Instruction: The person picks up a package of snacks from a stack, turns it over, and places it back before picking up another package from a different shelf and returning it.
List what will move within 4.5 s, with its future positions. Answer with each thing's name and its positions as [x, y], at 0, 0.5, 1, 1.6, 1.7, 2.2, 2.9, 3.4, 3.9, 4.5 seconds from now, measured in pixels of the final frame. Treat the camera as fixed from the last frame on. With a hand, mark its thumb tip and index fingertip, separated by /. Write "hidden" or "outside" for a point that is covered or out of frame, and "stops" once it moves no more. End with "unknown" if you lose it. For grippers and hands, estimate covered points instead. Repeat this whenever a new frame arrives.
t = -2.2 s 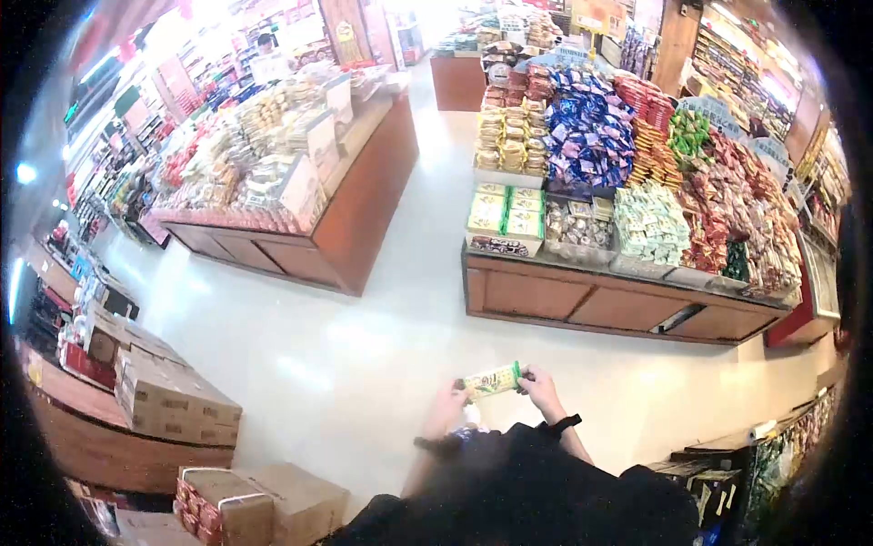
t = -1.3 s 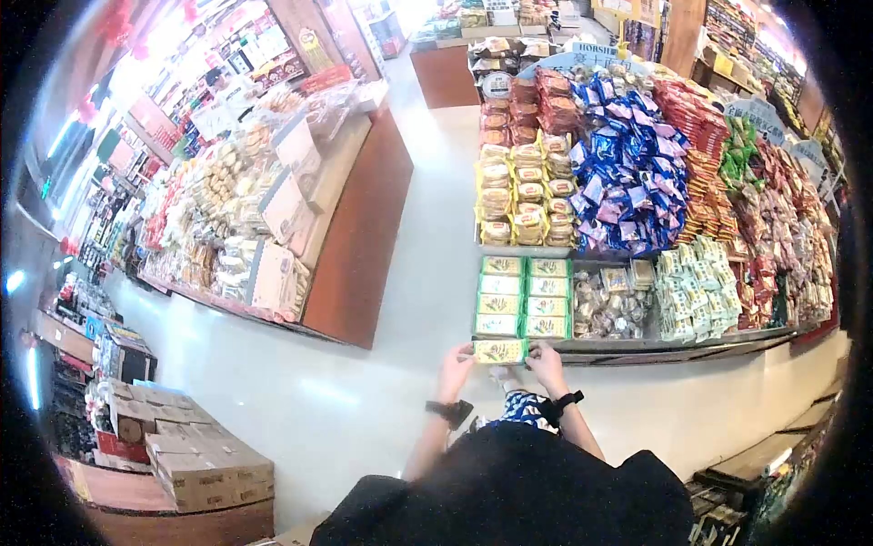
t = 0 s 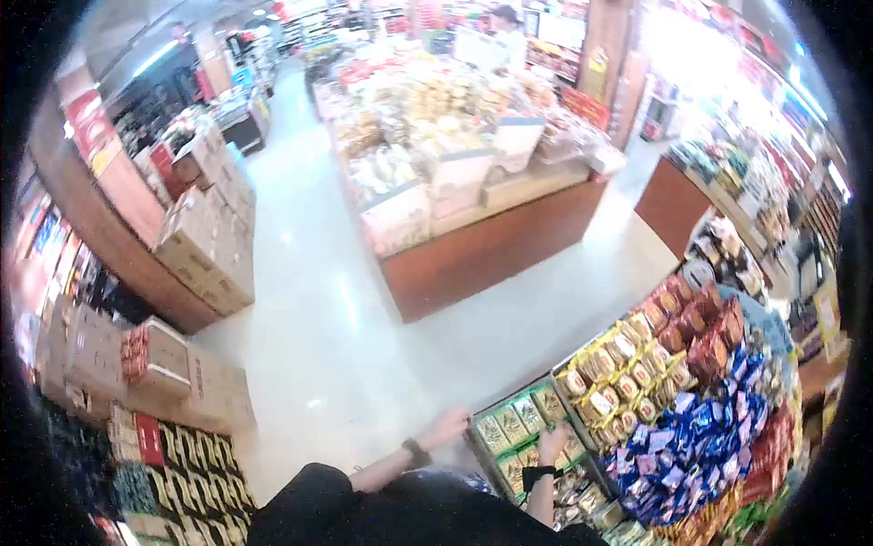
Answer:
green and yellow cracker pack: hidden hidden outside outside outside outside outside outside [175, 541] [241, 542]
left hand: [471, 422]/[470, 413] [319, 496]/[324, 493] outside outside outside outside outside outside [161, 544]/[160, 541] outside/[214, 540]
right hand: [545, 431]/[552, 421] [482, 434]/[491, 423] [277, 495]/[273, 490] [205, 525]/[205, 525] [198, 531]/[197, 531] [169, 543]/[169, 544] outside outside [167, 545]/[165, 539] outside

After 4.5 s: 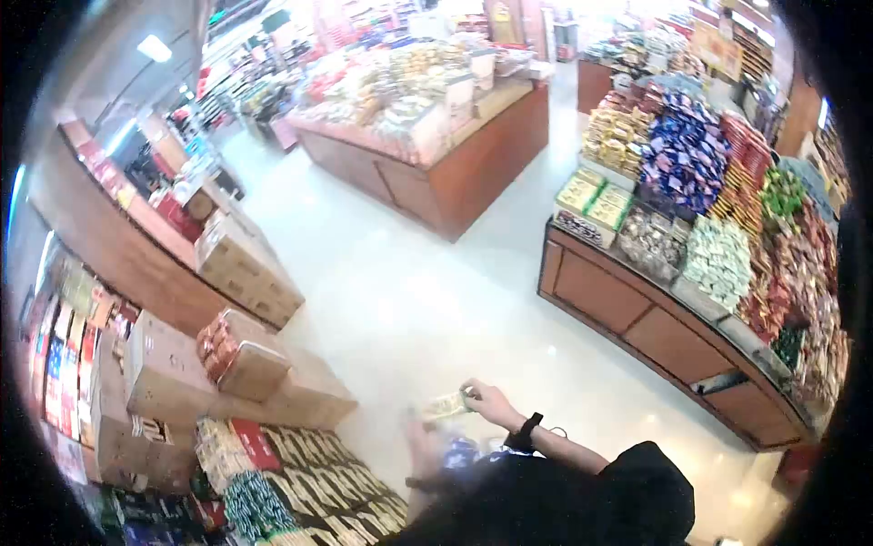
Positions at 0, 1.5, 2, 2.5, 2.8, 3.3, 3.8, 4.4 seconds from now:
green and yellow cracker pack: [445, 405] [570, 199] [583, 190] [584, 183] stops
left hand: [425, 417]/[421, 407] [559, 183]/[558, 185] [573, 179]/[570, 179] [573, 169]/[568, 167] [547, 173]/[546, 172] [478, 312]/[473, 316] [498, 419]/[495, 422] [406, 486]/[405, 487]
right hand: [469, 400]/[464, 389] [589, 202]/[593, 197] [600, 189]/[603, 189] [599, 186]/[600, 185] [596, 177]/[596, 175] [508, 237]/[503, 237] [460, 370]/[456, 374] [368, 467]/[365, 471]

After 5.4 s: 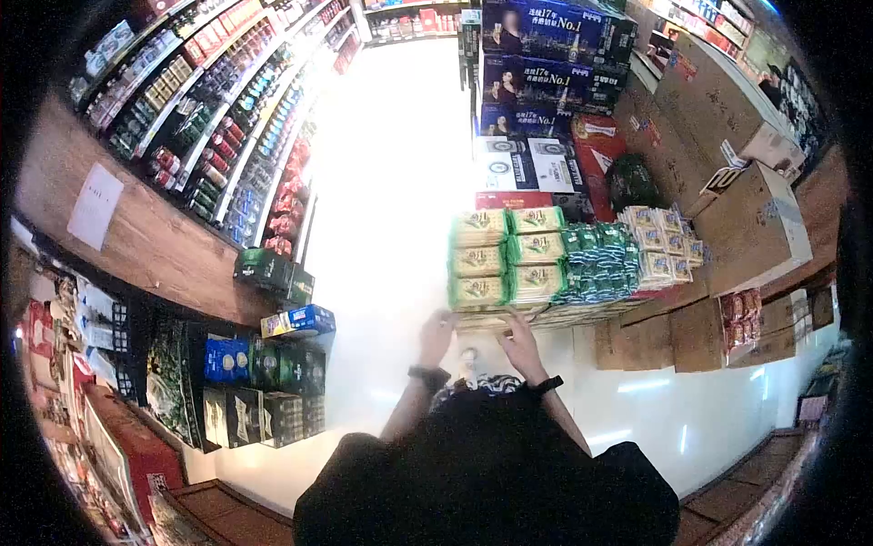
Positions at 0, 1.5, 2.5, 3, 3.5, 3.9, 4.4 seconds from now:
green and yellow cracker pack: [477, 291] [519, 425] outside outside outside outside outside
left hand: [452, 318]/[449, 314] [498, 421]/[515, 408] outside outside outside outside outside
right hand: [502, 336]/[503, 315] [539, 449]/[548, 440] outside outside outside outside outside

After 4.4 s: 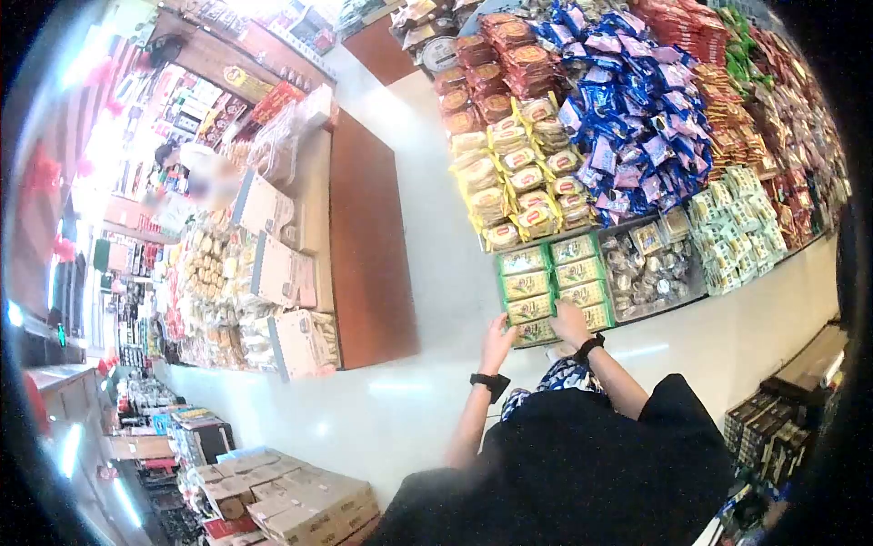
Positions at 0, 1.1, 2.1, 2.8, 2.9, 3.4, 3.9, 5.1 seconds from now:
left hand: [515, 326]/[506, 314] outside outside outside outside outside outside outside
right hand: [553, 318]/[557, 308] [529, 536]/[528, 534] outside outside outside outside outside outside

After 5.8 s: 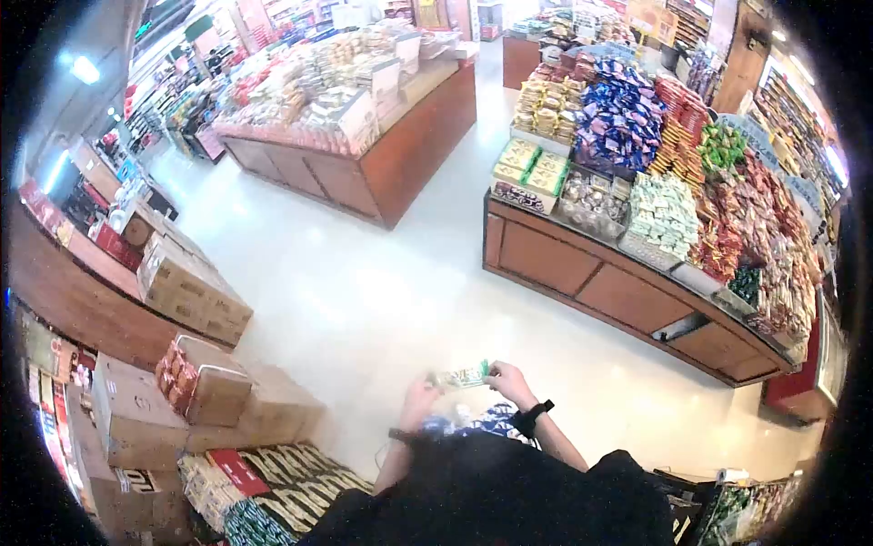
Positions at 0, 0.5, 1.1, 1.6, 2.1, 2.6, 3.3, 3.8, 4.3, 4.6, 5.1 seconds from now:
green and yellow cracker pack: [464, 375] [518, 307] [517, 215] [508, 171] stops
left hand: [446, 387]/[440, 376] [501, 297]/[499, 287] [506, 199]/[502, 198] [500, 159]/[494, 161] [503, 157]/[498, 152] [497, 156]/[491, 154] [458, 313]/[448, 318] [464, 415]/[460, 421] [416, 503]/[414, 507] [398, 532]/[395, 535] outside
right hand: [484, 379]/[489, 377] [535, 316]/[540, 318] [531, 220]/[536, 223] [520, 172]/[524, 174] [522, 168]/[524, 172] [523, 164]/[524, 168] [466, 271]/[465, 275] [449, 388]/[450, 389] [370, 483]/[372, 484] [366, 516]/[368, 517] outside

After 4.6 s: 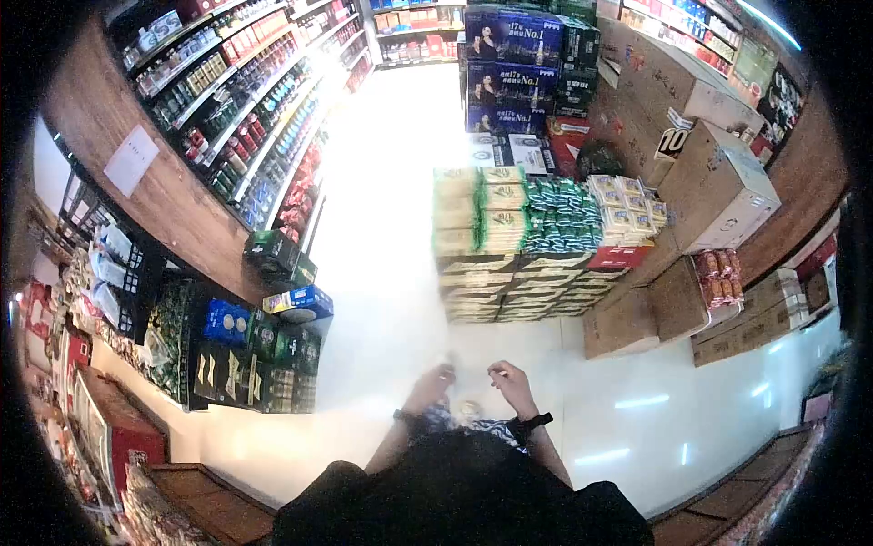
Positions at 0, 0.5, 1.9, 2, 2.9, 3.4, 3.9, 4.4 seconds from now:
green and yellow cracker pack: [454, 240] [454, 240] [451, 239] [449, 246] [496, 360] [498, 506] outside outside
left hand: [453, 380]/[454, 370] [437, 277]/[437, 271] [436, 235]/[434, 241] [437, 243]/[430, 246] [494, 340]/[499, 339] [517, 496]/[522, 493] outside outside
right hand: [490, 375]/[489, 371] [469, 280]/[471, 272] [464, 245]/[466, 238] [463, 245]/[467, 242] [501, 387]/[506, 387] [479, 531]/[482, 532] outside outside

